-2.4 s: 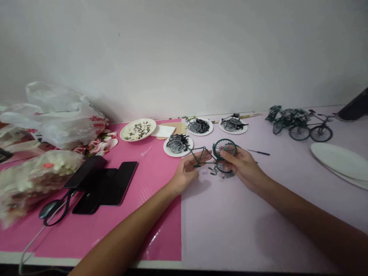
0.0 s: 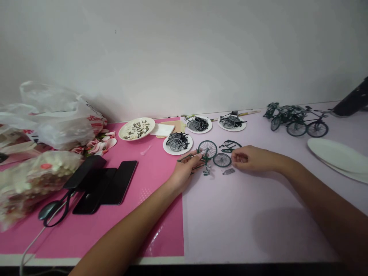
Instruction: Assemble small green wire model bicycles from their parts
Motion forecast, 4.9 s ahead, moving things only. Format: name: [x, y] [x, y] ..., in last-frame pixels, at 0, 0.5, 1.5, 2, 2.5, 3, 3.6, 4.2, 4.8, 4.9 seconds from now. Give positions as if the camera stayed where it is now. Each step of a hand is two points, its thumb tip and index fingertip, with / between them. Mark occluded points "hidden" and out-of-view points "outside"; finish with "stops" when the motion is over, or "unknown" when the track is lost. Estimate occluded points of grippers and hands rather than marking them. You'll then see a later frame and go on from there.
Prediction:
green model bicycle frame: [195, 159] [196, 159] [197, 160] [198, 161] [201, 163] stops
green spoked model wheel: [207, 150] [209, 151] [210, 153] [212, 153] [215, 155] stops
left hand: [204, 154]/[202, 153] [205, 155]/[202, 153] [207, 157]/[205, 154] [209, 157]/[206, 155] [214, 160]/[212, 160] [214, 161]/[212, 160] [214, 161]/[212, 161] [210, 158]/[210, 162] [208, 155]/[208, 164] [208, 156]/[208, 164]
right hand: [234, 164]/[238, 163] [228, 156]/[232, 157] [234, 143]/[223, 143] [217, 156]/[216, 156] [215, 156]/[216, 159] [213, 157]/[215, 158] [214, 157]/[216, 159] [213, 158]/[214, 160] stops

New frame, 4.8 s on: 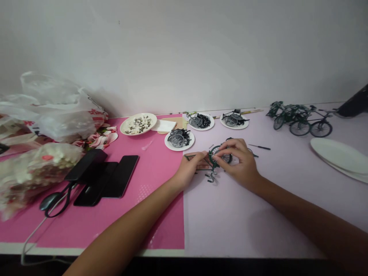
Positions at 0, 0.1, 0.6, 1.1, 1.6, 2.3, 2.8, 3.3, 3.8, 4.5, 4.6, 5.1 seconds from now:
green model bicycle frame: [202, 161] [202, 161] [202, 161] [202, 161] [201, 160] [202, 161] [202, 160] [201, 159] [206, 154] [204, 152] stops
green spoked model wheel: [218, 153] [218, 153] [218, 154] [219, 154] [220, 154] [221, 154] [221, 154] [219, 153] [222, 152] [215, 156] [214, 156] [210, 158]
left hand: [210, 151]/[210, 160] [210, 151]/[210, 160] [214, 153]/[212, 160] [214, 153]/[212, 160] [212, 152]/[212, 160] [214, 153]/[213, 157] [213, 153]/[213, 156] [212, 151]/[211, 155] [207, 152]/[205, 144] [211, 162]/[214, 148] [212, 162]/[215, 150] [210, 164]/[213, 161]
right hand: [216, 156]/[217, 158] [216, 156]/[217, 158] [216, 156]/[217, 159] [217, 155]/[218, 157] [213, 156]/[218, 148] [220, 151]/[217, 153] [216, 156]/[215, 154] [215, 155]/[219, 150] [220, 156]/[224, 150] [216, 158]/[215, 153] [216, 157]/[215, 152] [228, 145]/[225, 145]

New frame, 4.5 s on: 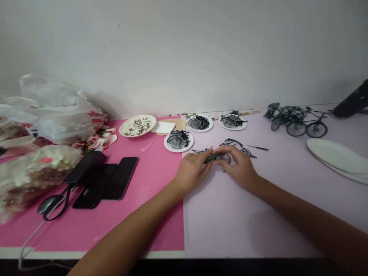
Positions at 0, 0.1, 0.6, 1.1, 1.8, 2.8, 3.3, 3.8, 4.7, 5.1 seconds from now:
green spoked model wheel: [214, 157] [213, 157] [210, 159] stops
left hand: [210, 163]/[213, 149] [211, 163]/[214, 151] [209, 165]/[212, 162] [209, 163]/[208, 162] [209, 164]/[209, 160] [209, 164]/[211, 160] [210, 163]/[212, 160] stops
right hand: [215, 159]/[214, 154] [216, 158]/[214, 153] [226, 146]/[224, 146] [230, 147]/[228, 149] [236, 153]/[236, 155] [232, 150]/[234, 155] [222, 152]/[224, 154] [213, 163]/[213, 163] stops

